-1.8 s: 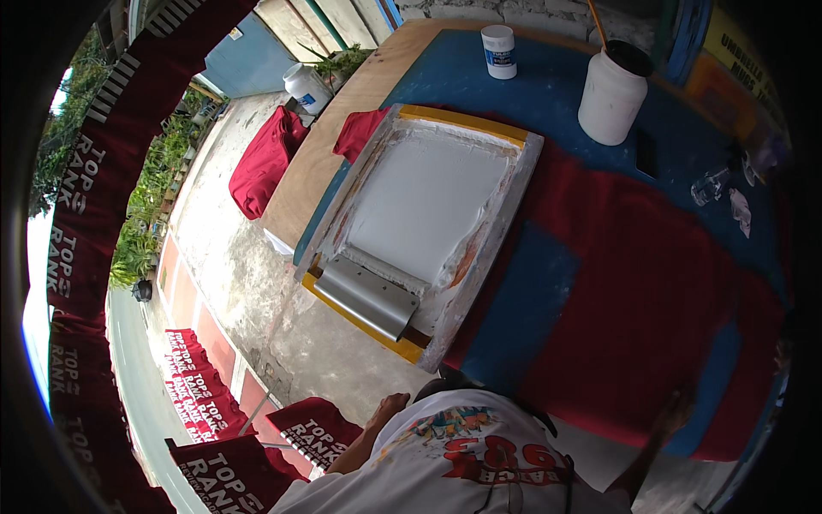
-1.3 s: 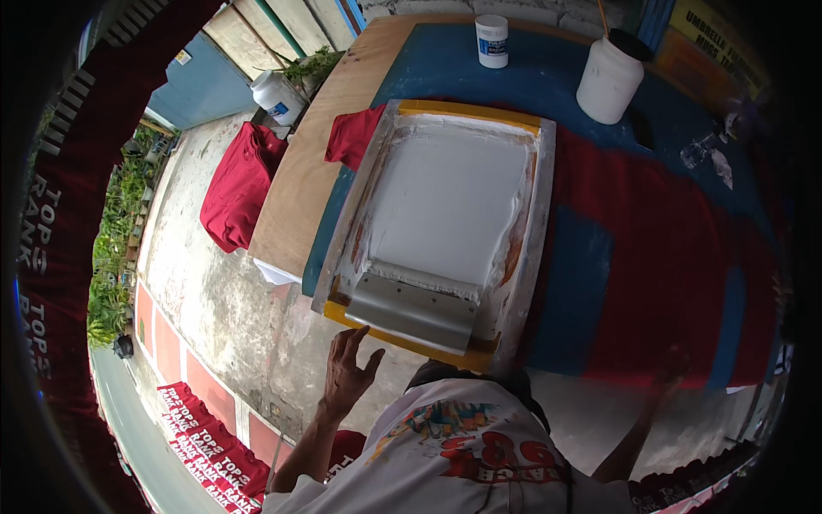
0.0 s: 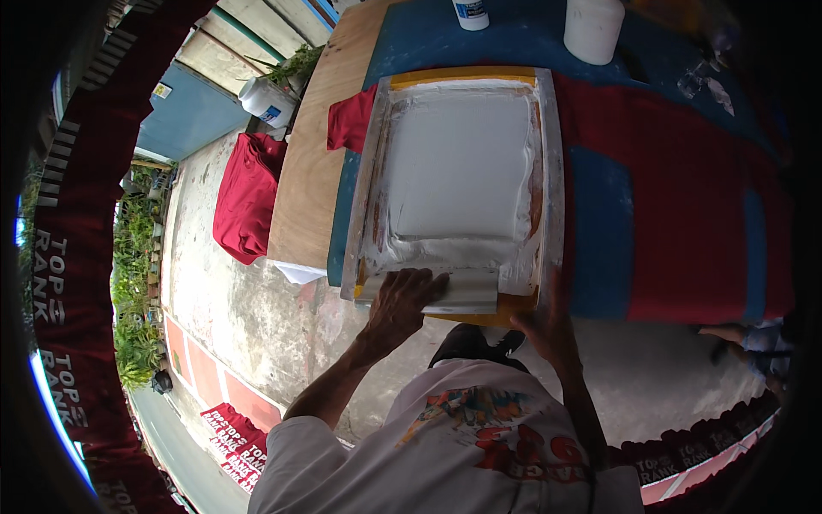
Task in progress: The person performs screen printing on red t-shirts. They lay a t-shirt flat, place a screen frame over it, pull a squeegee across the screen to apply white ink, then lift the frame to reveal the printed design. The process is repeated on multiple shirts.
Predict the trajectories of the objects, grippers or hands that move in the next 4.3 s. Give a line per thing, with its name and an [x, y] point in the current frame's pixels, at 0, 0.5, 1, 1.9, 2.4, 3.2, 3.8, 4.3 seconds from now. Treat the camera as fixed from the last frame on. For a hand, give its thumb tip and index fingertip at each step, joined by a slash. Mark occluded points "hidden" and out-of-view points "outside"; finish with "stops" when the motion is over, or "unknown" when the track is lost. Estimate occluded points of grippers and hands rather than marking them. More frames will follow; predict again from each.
metal squeegee: [430, 290] [451, 158] [450, 91] [430, 257] [461, 94] [473, 191] [432, 231] [448, 272]
left hand: [420, 299]/[444, 275] [440, 169]/[464, 147] [429, 97]/[456, 83] [417, 268]/[444, 240] [453, 101]/[476, 87] [457, 193]/[495, 187] [413, 240]/[450, 220] [438, 285]/[462, 256]
right hand: [514, 319]/[552, 266] [514, 332]/[558, 285] [509, 330]/[560, 285] [516, 324]/[559, 277] [512, 327]/[559, 283] [511, 326]/[560, 281] [517, 319]/[561, 270] [515, 326]/[558, 278]

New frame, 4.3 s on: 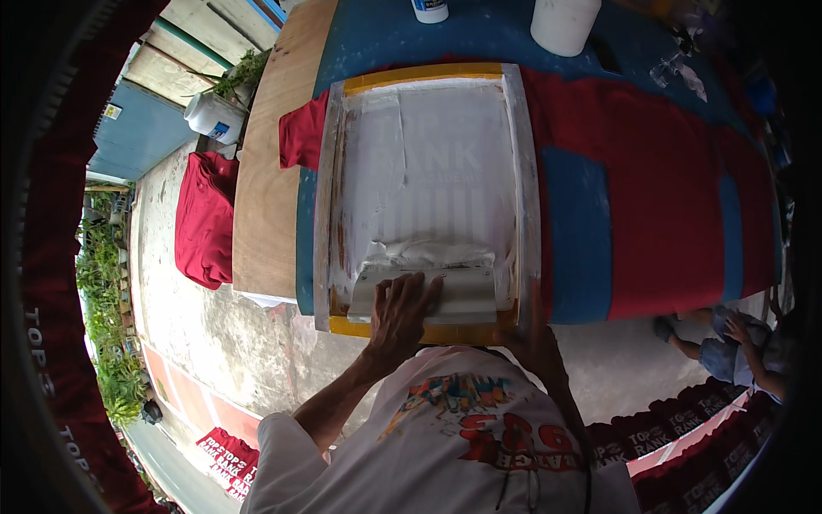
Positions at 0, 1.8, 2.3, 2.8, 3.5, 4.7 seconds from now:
metal squeegee: [423, 294] [417, 295] [412, 220] [417, 121] [422, 296] [405, 215]
left hand: [414, 306]/[436, 277] [412, 306]/[435, 278] [397, 226]/[425, 203] [408, 130]/[432, 112] [415, 311]/[438, 282] [383, 234]/[409, 205]

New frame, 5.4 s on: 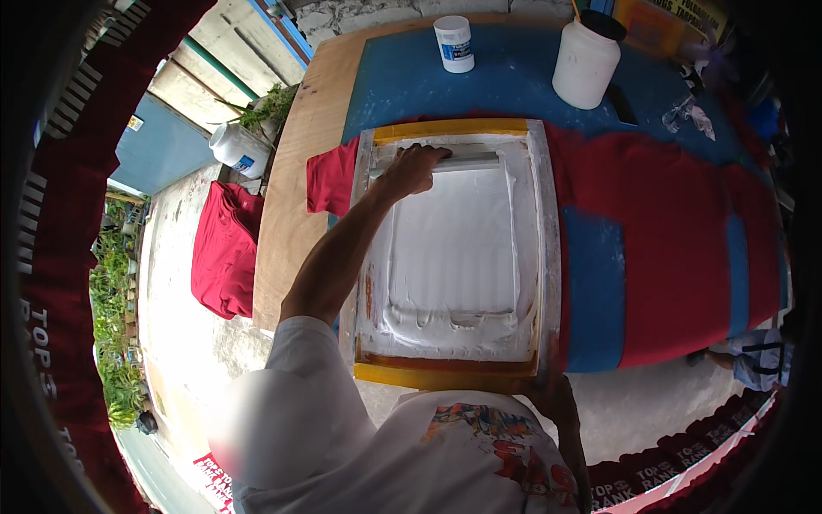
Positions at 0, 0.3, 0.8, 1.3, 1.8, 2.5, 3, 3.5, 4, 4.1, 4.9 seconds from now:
yellow-edged screen printing frame: [453, 248] [451, 253] [454, 250] [455, 245] [457, 253] [464, 253] [451, 251] [488, 248] [665, 306] [677, 307] [681, 259]
metal squeegee: [435, 163] [439, 253] [441, 275] [443, 184] [443, 346] [602, 337] stops
left hand: [424, 173]/[447, 153] [428, 265]/[451, 239] [425, 284]/[455, 258] [434, 196]/[456, 175] [434, 362]/[458, 334] [383, 348]/[363, 323] [340, 315]/[341, 306] [323, 315]/[335, 314] [548, 373]/[531, 387] [584, 369]/[561, 380] [631, 332]/[607, 340]
right hand: [512, 390]/[554, 340] [513, 387]/[557, 334] [514, 384]/[551, 334] [513, 387]/[553, 339] [512, 387]/[556, 333] [521, 373]/[557, 331] [539, 344]/[549, 334] [596, 321]/[584, 318] [705, 372]/[692, 370] [715, 369]/[702, 368] [723, 320]/[714, 318]

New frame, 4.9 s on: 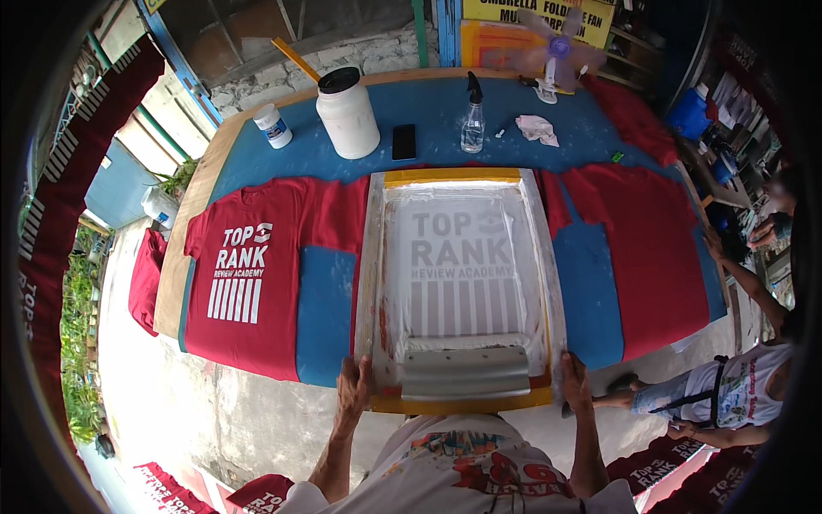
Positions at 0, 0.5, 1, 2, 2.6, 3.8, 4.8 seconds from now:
metal squeegee: [465, 373] [465, 373] [465, 373] [459, 388] [436, 340] [440, 230] [449, 365]
left hand: [366, 356]/[361, 365] [362, 351]/[349, 347] [363, 353]/[352, 347] [461, 405]/[470, 371] [457, 352]/[478, 329] [449, 224]/[469, 210] [455, 369]/[475, 344]
right hand: [566, 353]/[560, 351] [554, 364]/[559, 349] [556, 356]/[555, 359] [560, 359]/[565, 352] [525, 393]/[558, 344] stops

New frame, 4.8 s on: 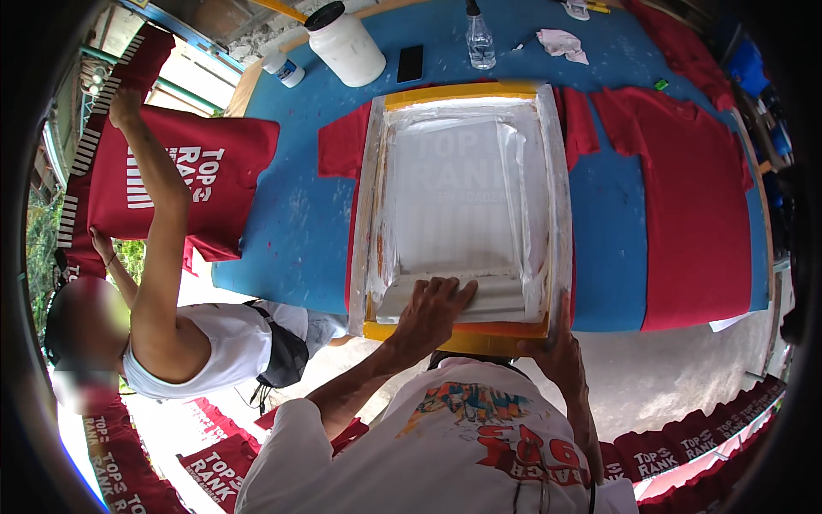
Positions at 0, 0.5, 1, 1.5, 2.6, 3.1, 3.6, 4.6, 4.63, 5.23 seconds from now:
yellow-edged screen printing frame: [462, 213] [467, 208] [467, 208] [466, 213] [472, 211] [475, 213] [638, 244] [709, 226] [709, 224] [696, 215]
metal squeegee: [452, 298] [452, 143] [459, 182] [457, 300] [714, 301] stops
left hand: [446, 304]/[470, 279] [447, 145]/[469, 127] [451, 193]/[474, 169] [451, 319]/[477, 292] [352, 286]/[354, 288] [331, 271]/[338, 273] [463, 310]/[465, 314] [644, 283]/[620, 294] [643, 282]/[619, 293] [627, 274]/[605, 285]
right hand: [522, 346]/[569, 294] [520, 347]/[569, 298] [520, 347]/[570, 297] [522, 343]/[569, 291] [547, 313]/[566, 294] [589, 294]/[581, 289] [701, 346]/[686, 341] [748, 294]/[737, 290] [747, 292]/[736, 288] [731, 290]/[732, 286]

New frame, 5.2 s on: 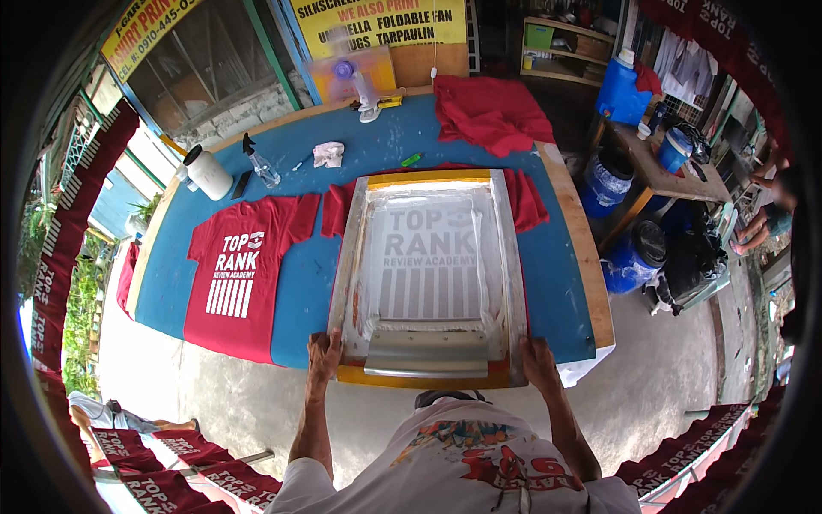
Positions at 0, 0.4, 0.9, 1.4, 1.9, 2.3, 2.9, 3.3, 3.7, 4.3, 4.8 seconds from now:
metal squeegee: [426, 355] [426, 355] [426, 355] [426, 355] [429, 351] [427, 321] [444, 353] [437, 248] [419, 210] [414, 216] [422, 343]
left hand: [336, 329]/[334, 341] [341, 330]/[336, 341] [338, 326]/[335, 341] [342, 328]/[338, 348] [423, 382]/[438, 340] [416, 329]/[437, 313] [439, 365]/[459, 340] [432, 258]/[447, 242] [408, 214]/[431, 199] [405, 225]/[425, 206] [416, 363]/[438, 333]
right hand: [520, 345]/[526, 339] [523, 339]/[527, 340] [525, 338]/[528, 340] [523, 346]/[527, 338] [501, 373]/[531, 329] stops

